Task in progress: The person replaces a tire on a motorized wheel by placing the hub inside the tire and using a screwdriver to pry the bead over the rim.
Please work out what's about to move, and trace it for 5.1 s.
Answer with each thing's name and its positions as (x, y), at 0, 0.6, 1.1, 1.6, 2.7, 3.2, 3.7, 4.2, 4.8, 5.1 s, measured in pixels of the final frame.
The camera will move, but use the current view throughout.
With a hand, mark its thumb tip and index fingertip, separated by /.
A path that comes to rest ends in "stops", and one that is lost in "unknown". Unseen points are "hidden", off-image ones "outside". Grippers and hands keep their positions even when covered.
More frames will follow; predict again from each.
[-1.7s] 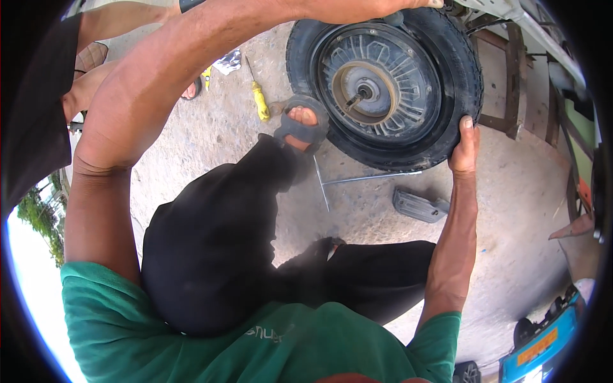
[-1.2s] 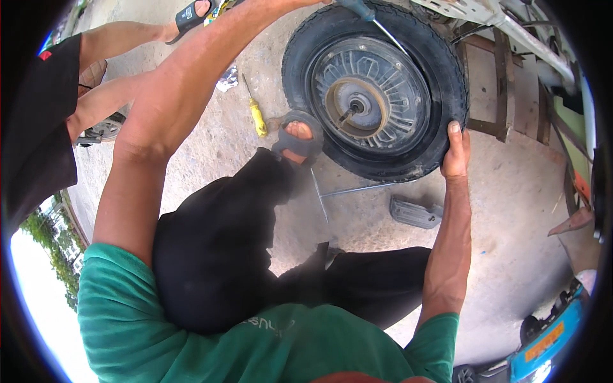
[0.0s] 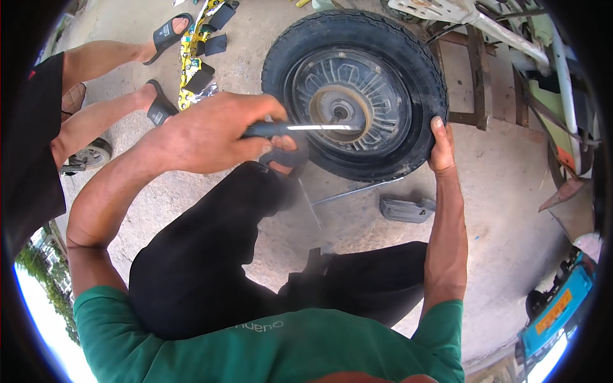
dark-handled screwdriver: (297, 128) hidden hidden hidden (356, 186) (356, 180) (317, 171) (346, 235) stops
left hand: (260, 146)/(276, 119) (358, 134)/(354, 131) (374, 126)/(372, 123) (376, 124)/(378, 121) (336, 191)/(332, 174) (343, 187)/(338, 178) (312, 185)/(309, 180) (335, 101)/(314, 90) (359, 52)/(355, 28) (363, 51)/(359, 32)
right hand: (437, 116)/(425, 104) (435, 118)/(421, 106) (432, 117)/(417, 110) (430, 118)/(416, 110) (419, 104)/(403, 99) (427, 113)/(411, 104) (427, 111)/(415, 102) (426, 107)/(412, 99) (427, 115)/(414, 104) (425, 125)/(421, 111)

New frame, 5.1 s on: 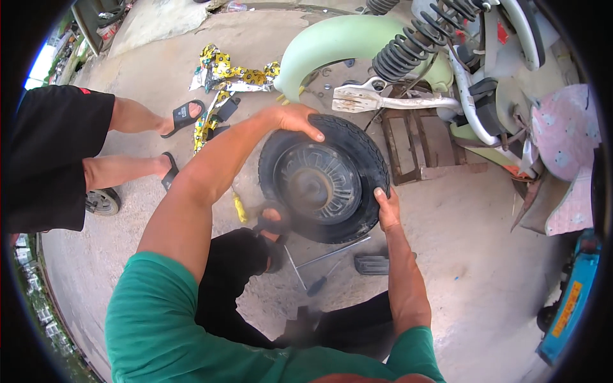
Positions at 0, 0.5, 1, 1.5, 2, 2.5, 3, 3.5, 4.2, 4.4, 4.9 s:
left hand: (321, 142)/(321, 126) (318, 140)/(319, 128) (294, 133)/(297, 127) (286, 143)/(290, 138) (280, 142)/(284, 138) (272, 161)/(275, 166) (275, 164)/(263, 174) (280, 169)/(258, 146) (278, 172)/(256, 150) (274, 168)/(254, 149) (316, 295)/(320, 286)
right hand: (376, 189)/(376, 180) (365, 224)/(358, 214) (384, 186)/(372, 187) (386, 170)/(379, 173) (382, 171)/(376, 174) (370, 138)/(368, 147) (361, 142)/(370, 145) (356, 143)/(364, 145) stops

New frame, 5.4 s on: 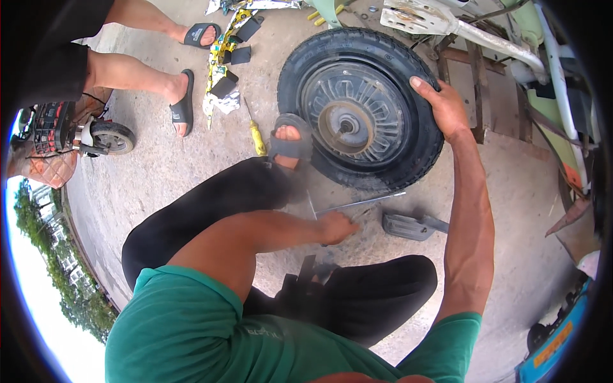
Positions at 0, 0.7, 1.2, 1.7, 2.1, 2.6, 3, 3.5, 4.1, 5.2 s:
dark-handled screwdriver: (352, 223) (378, 140) (393, 143) (395, 140) (387, 165) (376, 194) (384, 189) (379, 185) (316, 215) hidden
left hand: (340, 235)/(347, 230) (352, 138)/(359, 135) (374, 135)/(374, 131) (375, 130)/(382, 126) (387, 158)/(377, 150) (386, 201)/(382, 204) (396, 202)/(393, 204) (389, 198)/(386, 198) (308, 242)/(303, 223) (353, 153)/(352, 151)
right hand: (414, 80)/(415, 86) (418, 82)/(418, 86) (420, 82)/(419, 85) (420, 82)/(420, 87) (419, 85)/(420, 90) (413, 94)/(414, 94) (409, 90)/(414, 92) (403, 139)/(425, 132) stops

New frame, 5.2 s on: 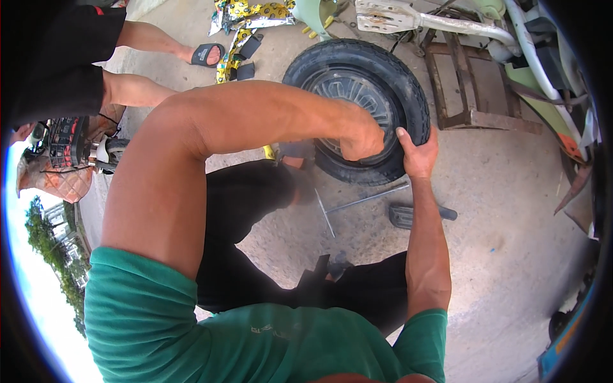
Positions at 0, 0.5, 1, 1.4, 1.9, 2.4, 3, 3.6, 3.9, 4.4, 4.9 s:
left hand: (353, 148)/(353, 147) (364, 146)/(361, 147) (361, 152)/(365, 150) (359, 148)/(363, 145) (361, 151)/(368, 149) (353, 155)/(354, 154) (329, 194)/(320, 188) (344, 192)/(335, 192) (339, 187)/(332, 182) (341, 183)/(336, 177) (340, 181)/(333, 177)
right hand: (401, 128)/(419, 122) (399, 130)/(421, 120) (398, 130)/(419, 118) (397, 129)/(419, 119) (400, 131)/(420, 120) (400, 129)/(417, 122) (394, 127)/(413, 120) (391, 124)/(412, 115) (394, 124)/(416, 115) (399, 141)/(410, 129) (397, 136)/(400, 129)

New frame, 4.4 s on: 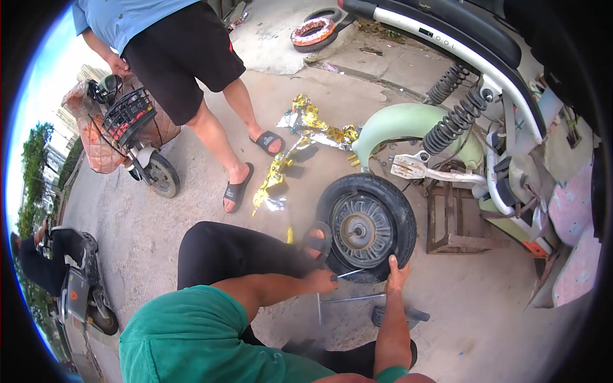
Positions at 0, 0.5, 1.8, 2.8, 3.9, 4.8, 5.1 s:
dark-handled screwdriver: (341, 276) (338, 275) (342, 297) (324, 195) hidden hidden hidden
left hand: (336, 283)/(332, 279) (336, 281)/(330, 277) (340, 305)/(334, 305) (326, 206)/(315, 198) (372, 237)/(371, 237) (378, 239)/(383, 244) (379, 244)/(383, 247)
right hand: (391, 257)/(402, 250) (391, 253)/(394, 249) (391, 249)/(394, 249) (400, 213)/(406, 219) stops

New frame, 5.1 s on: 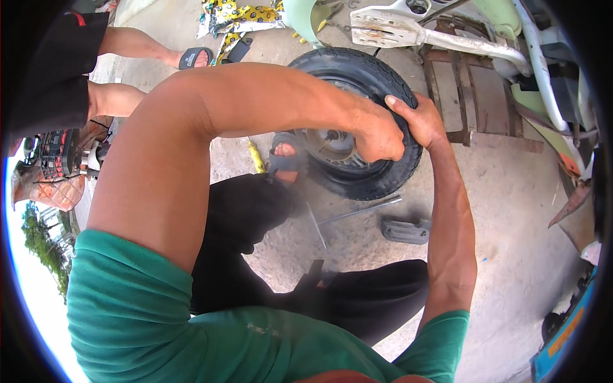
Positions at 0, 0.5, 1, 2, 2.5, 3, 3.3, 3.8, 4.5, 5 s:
dark-handled screwdriver: hidden (348, 186) (356, 196) (363, 205) (354, 193) (324, 265) (330, 179) hidden hidden hidden
left hand: (369, 150)/(376, 151) (346, 206)/(333, 206) (363, 206)/(359, 210) (379, 210)/(371, 222) (362, 204)/(355, 209) (319, 273)/(311, 262) (315, 187)/(325, 178) (361, 165)/(357, 153) (353, 164)/(352, 161) (347, 167)/(352, 160)
right hand: (388, 100)/(397, 100) (387, 99)/(394, 97) (386, 105)/(394, 99) (395, 141)/(408, 134) (400, 138)/(405, 136) (397, 135)/(404, 134) (400, 137)/(406, 134) (398, 138)/(405, 135) stops

